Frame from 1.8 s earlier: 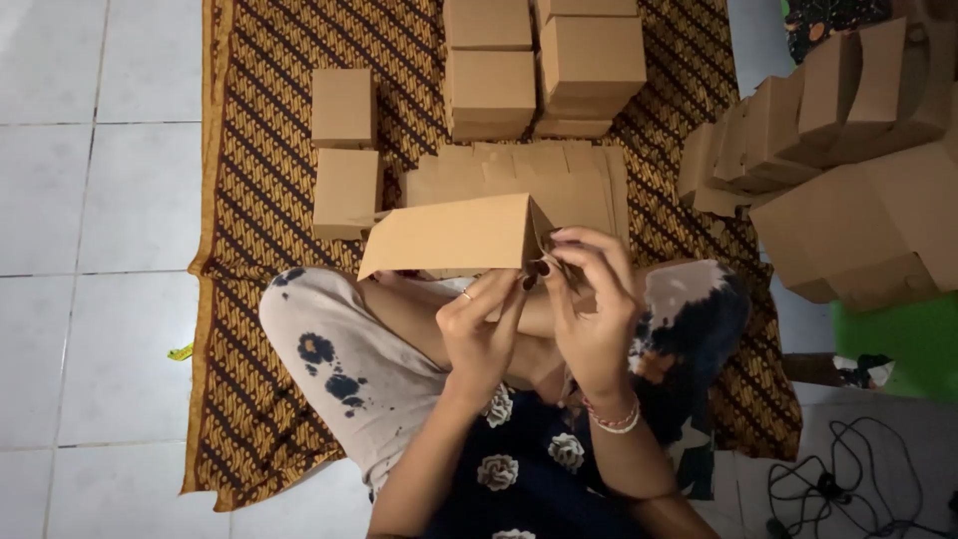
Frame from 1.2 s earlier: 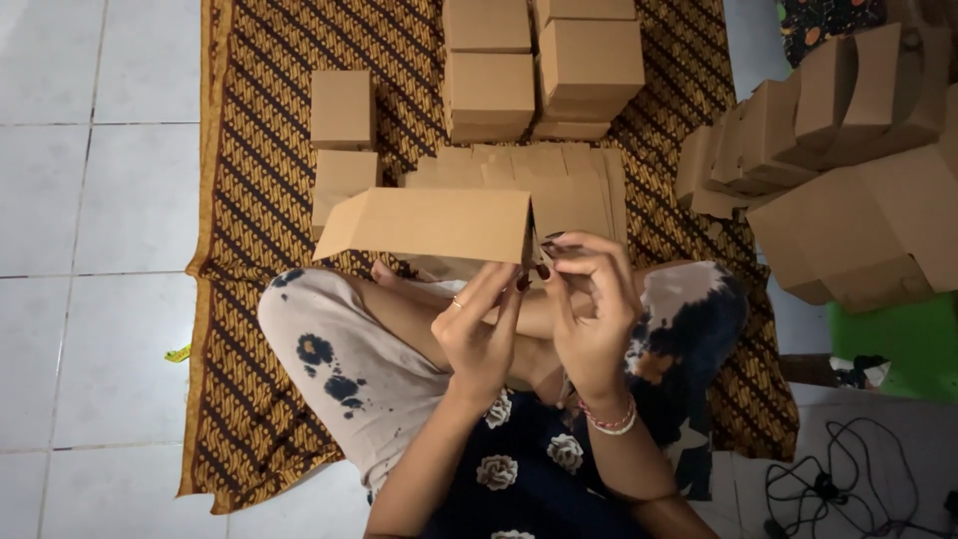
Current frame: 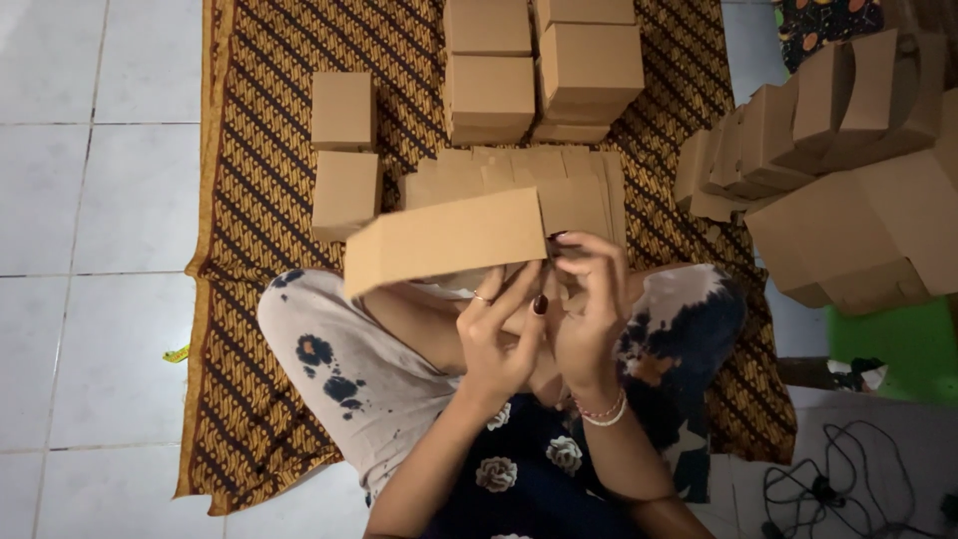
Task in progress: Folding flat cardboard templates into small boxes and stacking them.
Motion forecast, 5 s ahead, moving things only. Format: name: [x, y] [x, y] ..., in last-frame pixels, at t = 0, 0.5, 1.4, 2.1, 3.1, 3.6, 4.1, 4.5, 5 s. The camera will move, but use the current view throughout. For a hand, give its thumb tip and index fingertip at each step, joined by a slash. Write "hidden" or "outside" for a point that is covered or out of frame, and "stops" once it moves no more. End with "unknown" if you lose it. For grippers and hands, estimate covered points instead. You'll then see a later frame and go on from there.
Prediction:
partly folded brown cardboard box template: [452, 241] [508, 260] [535, 263] [537, 266] [514, 293] [497, 271] [486, 258] stops
left hand: [541, 299]/[539, 260] [440, 325]/[447, 307] [519, 352]/[500, 312] [571, 344]/[539, 353] [572, 313]/[572, 293] [563, 296]/[558, 280] [564, 295]/[557, 262] [559, 291]/[555, 257] [561, 287]/[564, 267]
right hand: [544, 265]/[556, 267] [621, 250]/[622, 263] [676, 251]/[698, 222] [545, 335]/[542, 331] [583, 270]/[583, 273] [589, 268]/[588, 275] [602, 252]/[600, 264] [600, 251]/[596, 261] [595, 256]/[593, 265]

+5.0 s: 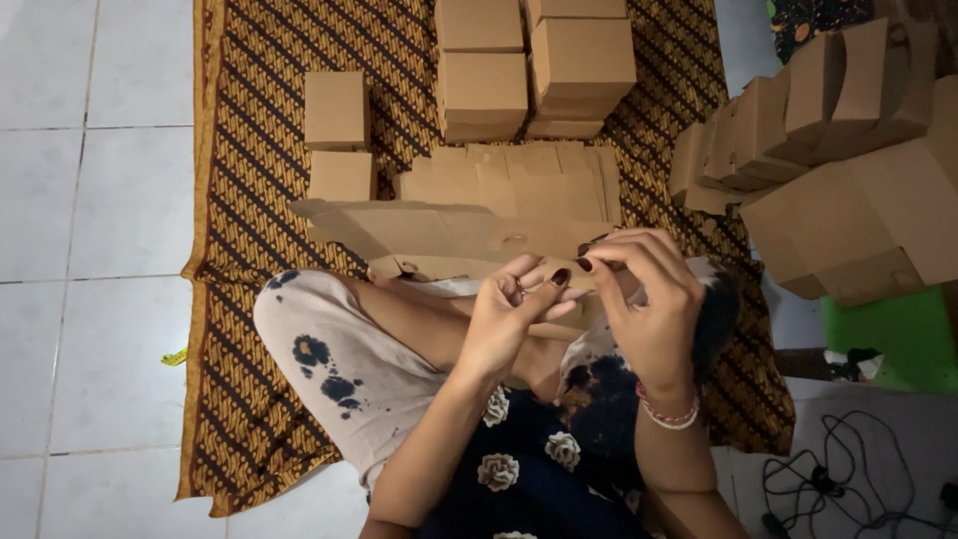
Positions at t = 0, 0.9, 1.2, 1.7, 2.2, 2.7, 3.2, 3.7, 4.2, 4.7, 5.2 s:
partly folded brown cardboard box template: [482, 252] [489, 254] [488, 250] [488, 246] [495, 244] [513, 253] [523, 257] [535, 269] [527, 261] [526, 241] [505, 270]
left hand: [557, 281]/[560, 261] [544, 286]/[544, 273] [542, 283]/[542, 281] [532, 275]/[541, 278] [553, 262]/[560, 278] [562, 287]/[573, 300] [548, 283]/[539, 261] [459, 226]/[506, 264] [485, 245]/[493, 233] [522, 254]/[512, 238] [527, 268]/[507, 261]
right hand: [590, 249]/[588, 257] [569, 258]/[571, 263] [567, 259]/[569, 263] [577, 268]/[576, 264] [563, 278]/[573, 264] [558, 275]/[543, 262] [576, 258]/[566, 256] [564, 272]/[555, 276] [586, 254]/[577, 256] [579, 230]/[577, 227] [555, 243]/[551, 242]

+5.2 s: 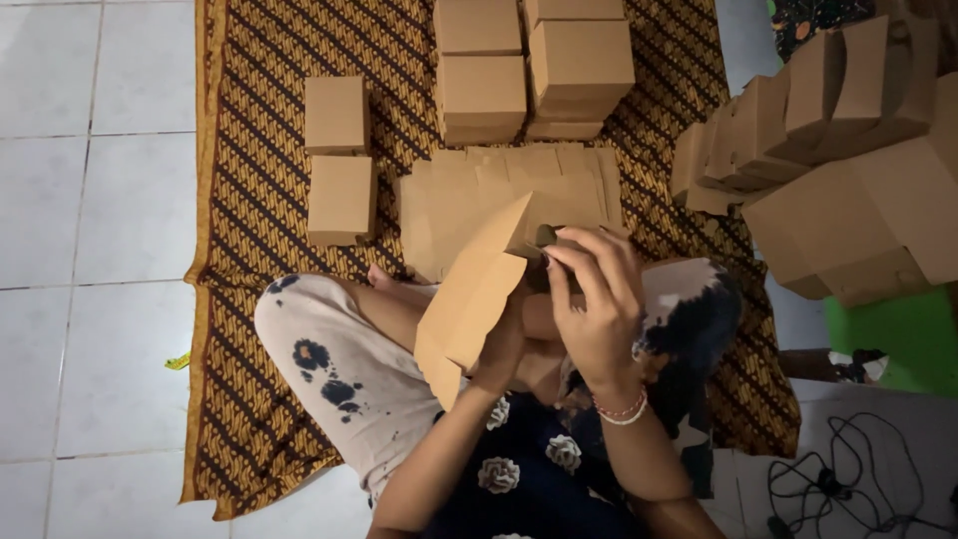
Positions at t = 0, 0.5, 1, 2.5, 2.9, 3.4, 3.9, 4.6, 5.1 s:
partly folded brown cardboard box template: [501, 277] [503, 282] [501, 281] [501, 275] [494, 272] [476, 233] [477, 247] [484, 272] [499, 238]
left hand: [524, 274]/[505, 267] [473, 288]/[468, 277] [438, 301]/[441, 287] [516, 288]/[526, 267] [516, 291]/[528, 268] [438, 231]/[420, 218] [374, 247]/[403, 237] [408, 276]/[429, 268] [500, 293]/[492, 269]
right hand: [550, 251]/[545, 250] [560, 250]/[553, 249] [555, 252]/[550, 254] [547, 255]/[542, 255] [530, 257]/[530, 262] [565, 269]/[547, 260] [596, 250]/[627, 188] [608, 232]/[612, 227] [625, 228]/[631, 220]

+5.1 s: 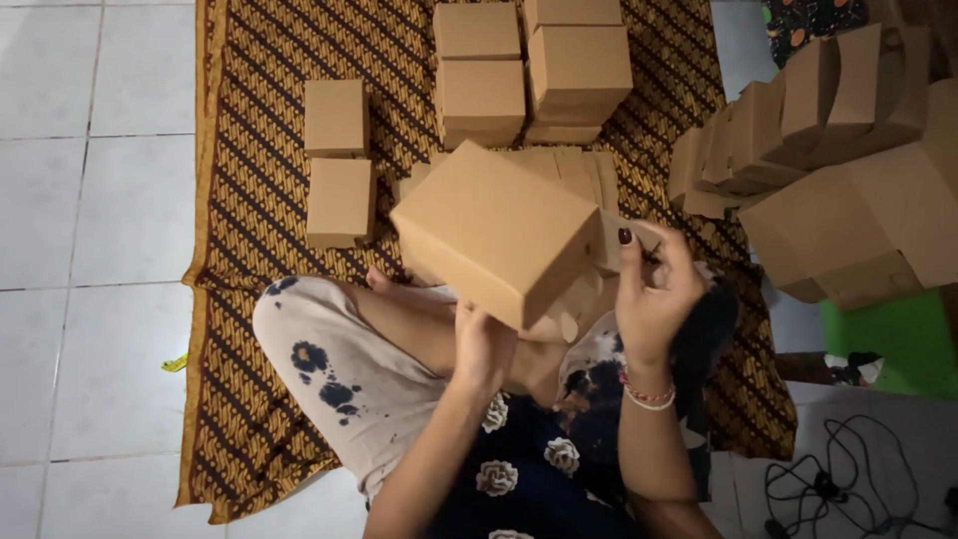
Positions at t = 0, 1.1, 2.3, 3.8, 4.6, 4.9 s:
left hand: [502, 294]/[493, 270] [462, 262]/[488, 277] [467, 264]/[467, 234] [538, 309]/[488, 239] [525, 287]/[518, 264] [516, 277]/[521, 283]
right hand: [626, 229]/[632, 222] [607, 237]/[592, 228] [560, 278]/[548, 260] [553, 253]/[545, 254] stops

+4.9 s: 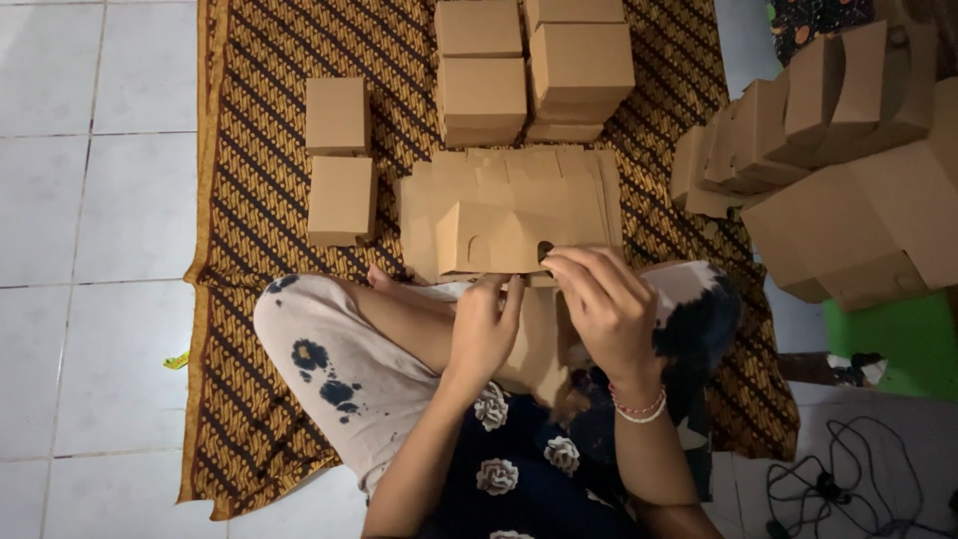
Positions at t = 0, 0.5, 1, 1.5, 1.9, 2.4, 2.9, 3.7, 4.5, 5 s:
partly folded brown cardboard box template: [504, 252] [506, 254] [506, 256] [506, 250] [509, 250] [509, 252] [510, 253] [509, 252] [482, 255] [461, 248]
left hand: [516, 277]/[521, 283] [516, 281]/[516, 301] [531, 277]/[538, 293] [537, 286]/[533, 276] [534, 286]/[533, 278] [538, 286]/[533, 280] [541, 289]/[536, 282] [531, 291]/[526, 280] [517, 267]/[502, 259] [504, 253]/[484, 241]
right hand: [551, 256]/[544, 256] [551, 257]/[544, 257] [547, 257]/[542, 256] [550, 253]/[547, 253] [551, 263]/[547, 262] [548, 260]/[548, 263] [549, 265]/[561, 268] [543, 265]/[547, 272] [541, 286]/[525, 272] [499, 333]/[535, 306]

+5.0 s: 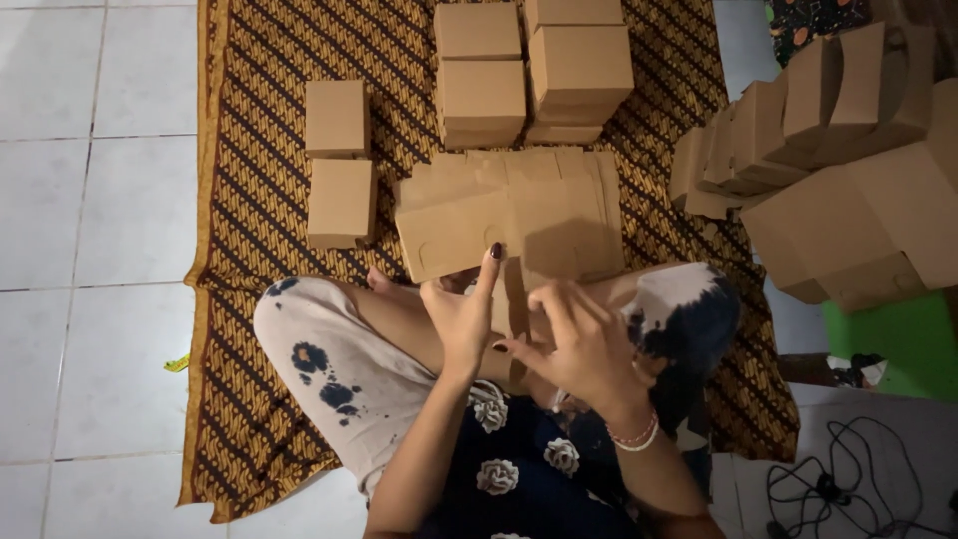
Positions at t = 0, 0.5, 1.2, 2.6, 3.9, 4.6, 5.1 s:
partly folded brown cardboard box template: [460, 247] [436, 243] [436, 248] [487, 270] [490, 307] [483, 296] [479, 297]
left hand: [502, 253]/[482, 240] [471, 245]/[436, 231] [457, 235]/[431, 227] [552, 305]/[531, 300] [537, 288]/[537, 276] [531, 294]/[533, 285] [528, 293]/[522, 291]
right hand: [498, 332]/[533, 304] [522, 296]/[534, 300] [527, 289]/[548, 296] [536, 269]/[547, 270] stops

